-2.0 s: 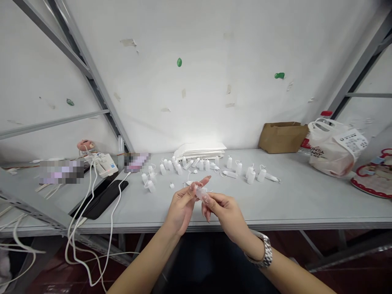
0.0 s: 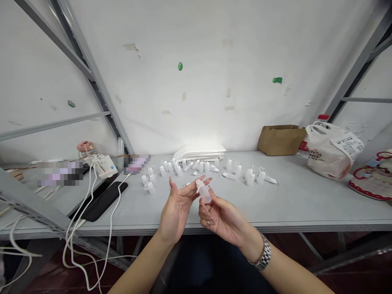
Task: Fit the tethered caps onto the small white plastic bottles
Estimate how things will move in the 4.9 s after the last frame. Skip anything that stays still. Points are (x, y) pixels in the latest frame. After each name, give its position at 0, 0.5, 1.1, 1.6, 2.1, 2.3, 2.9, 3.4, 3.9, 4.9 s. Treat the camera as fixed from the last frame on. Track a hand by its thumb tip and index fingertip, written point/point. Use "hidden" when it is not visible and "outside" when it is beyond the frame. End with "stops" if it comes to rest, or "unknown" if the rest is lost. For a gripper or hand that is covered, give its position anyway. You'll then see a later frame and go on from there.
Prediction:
small white plastic bottle: (204, 192) (203, 187) (209, 180) (197, 190) (201, 193) (201, 191) (204, 195) stops
white needle-tip cap: hidden hidden (172, 187) (186, 182) (193, 188) stops
thin white cap tether: (199, 181) hidden hidden (191, 193) (188, 199) (188, 199) (187, 197) (191, 200) (195, 204) hidden
left hand: (176, 179)/(205, 178) (187, 179)/(192, 176) (173, 183)/(174, 185) (183, 177)/(186, 177) (190, 182)/(190, 180) (189, 182)/(188, 178) (192, 185)/(191, 180) (193, 187)/(194, 185) (191, 187)/(191, 184) (191, 190)/(195, 186)
right hand: (208, 190)/(203, 203) (208, 189)/(203, 197) (215, 182)/(211, 193) (202, 195)/(198, 199) (202, 196)/(199, 195) (203, 196)/(201, 194) (203, 203)/(203, 194) (205, 204)/(202, 194) (204, 197)/(200, 204) (209, 189)/(204, 209)

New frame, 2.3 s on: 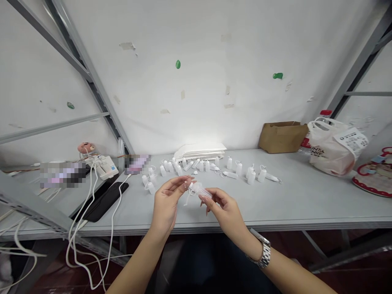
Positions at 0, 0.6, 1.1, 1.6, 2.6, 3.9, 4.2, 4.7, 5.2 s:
small white plastic bottle: (201, 191) (203, 194) (203, 195) (201, 195) (202, 196) (204, 195) (203, 195) (202, 195) (200, 201)
thin white cap tether: (187, 198) (187, 197) (190, 200) (194, 204) hidden hidden hidden hidden (203, 191)
left hand: (189, 182)/(187, 178) (192, 185)/(191, 180) (192, 187)/(194, 185) (191, 187)/(191, 184) (190, 190)/(194, 186) (194, 186)/(196, 184) (194, 185)/(197, 185) (193, 185)/(195, 185) (191, 187)/(195, 187)
right hand: (202, 196)/(201, 194) (203, 202)/(203, 193) (205, 203)/(202, 194) (203, 197)/(200, 204) (208, 189)/(203, 209) (211, 186)/(200, 207) (201, 197)/(202, 198) (200, 199)/(199, 196) (205, 197)/(195, 210)

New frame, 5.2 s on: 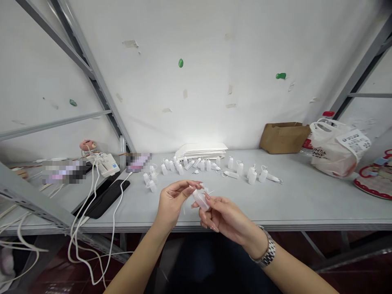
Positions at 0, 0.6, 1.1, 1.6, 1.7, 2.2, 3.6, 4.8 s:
small white plastic bottle: (202, 199) (209, 184) (213, 189) (210, 193) (210, 193) (210, 194) (207, 190) (222, 168)
white needle-tip cap: (196, 192) (201, 181) (202, 185) (198, 189) (198, 189) (198, 190) (198, 186) hidden
thin white cap tether: (205, 189) (196, 180) (190, 184) (187, 191) (187, 191) (188, 192) (190, 190) hidden
left hand: (193, 186)/(196, 186) (189, 181)/(189, 177) (184, 178)/(185, 171) (184, 179)/(186, 176) (184, 179)/(186, 176) (187, 180)/(189, 180) (183, 177)/(193, 178) (186, 177)/(189, 176)
right hand: (207, 195)/(197, 208) (218, 186)/(213, 187) (216, 194)/(212, 188) (215, 201)/(210, 192) (215, 201)/(210, 193) (214, 201)/(208, 191) (210, 195)/(205, 191) (218, 167)/(223, 172)

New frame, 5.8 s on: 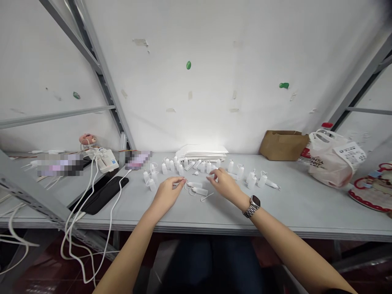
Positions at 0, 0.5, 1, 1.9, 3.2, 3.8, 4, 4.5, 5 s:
small white plastic bottle: (213, 177) (205, 182) stops
small white plastic bottle: hidden hidden hidden hidden (219, 166) (221, 164) (228, 177) (231, 178) (228, 180)
white needle-tip cap: hidden hidden hidden (180, 175) hidden (178, 176) (178, 181) (177, 183) (175, 186)
left hand: (185, 180)/(187, 180) (187, 184)/(188, 182) (196, 194)/(194, 185) (204, 201)/(204, 198) (173, 185)/(177, 182) (175, 181)/(180, 178) (177, 183)/(180, 182) (194, 191)/(194, 184) (202, 197)/(204, 198)
right hand: (209, 178)/(210, 176) (202, 189)/(202, 186) (214, 183)/(213, 184) (210, 154)/(209, 155) (216, 159)/(219, 156) (216, 163)/(220, 168) (222, 175)/(228, 184) (225, 177)/(234, 184) (225, 175)/(226, 180)

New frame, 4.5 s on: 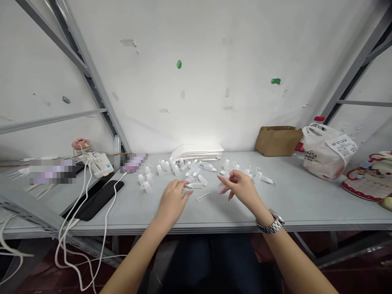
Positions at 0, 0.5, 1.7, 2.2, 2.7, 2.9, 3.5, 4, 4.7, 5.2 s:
small white plastic bottle: (225, 176) (223, 179) (200, 196) (202, 195) (202, 193) (202, 192) (202, 197) (199, 195) (203, 195) (199, 194)
thin white cap tether: (203, 196) (203, 195) (194, 181) (192, 193) (189, 207) hidden hidden hidden hidden hidden
left hand: (190, 192)/(190, 184) (198, 198)/(200, 198) (195, 186)/(196, 185) (197, 187)/(196, 186) (198, 190)/(190, 187) (195, 186)/(190, 181) (196, 188)/(197, 182) (190, 183)/(200, 185) (197, 188)/(200, 185) (190, 185)/(195, 183)
right hand: (219, 176)/(229, 183) (219, 174)/(220, 180) (196, 201)/(198, 200) (196, 198)/(200, 197) (199, 198)/(201, 192) (201, 199)/(201, 191) (203, 204)/(201, 195) (201, 194)/(201, 206) (204, 200)/(200, 194) (197, 198)/(196, 194)

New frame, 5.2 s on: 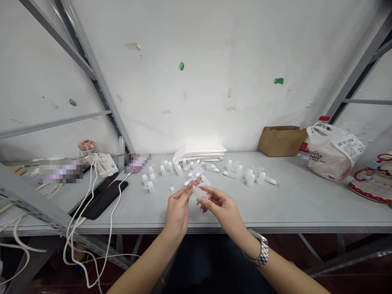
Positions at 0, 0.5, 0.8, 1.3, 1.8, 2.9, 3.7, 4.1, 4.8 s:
left hand: (193, 184)/(198, 183) (194, 184)/(204, 187) (196, 186)/(203, 184) (196, 185)/(204, 183) (194, 184)/(201, 181) (195, 185)/(200, 180) (189, 179)/(204, 182) (195, 184)/(200, 184) (199, 186)/(205, 187)
right hand: (200, 197)/(199, 194) (203, 202)/(201, 199) (206, 204)/(200, 194) (204, 197)/(205, 204) (207, 190)/(200, 198) (201, 200)/(199, 191) (208, 193)/(203, 199) (200, 201)/(197, 196) (203, 196)/(205, 210)

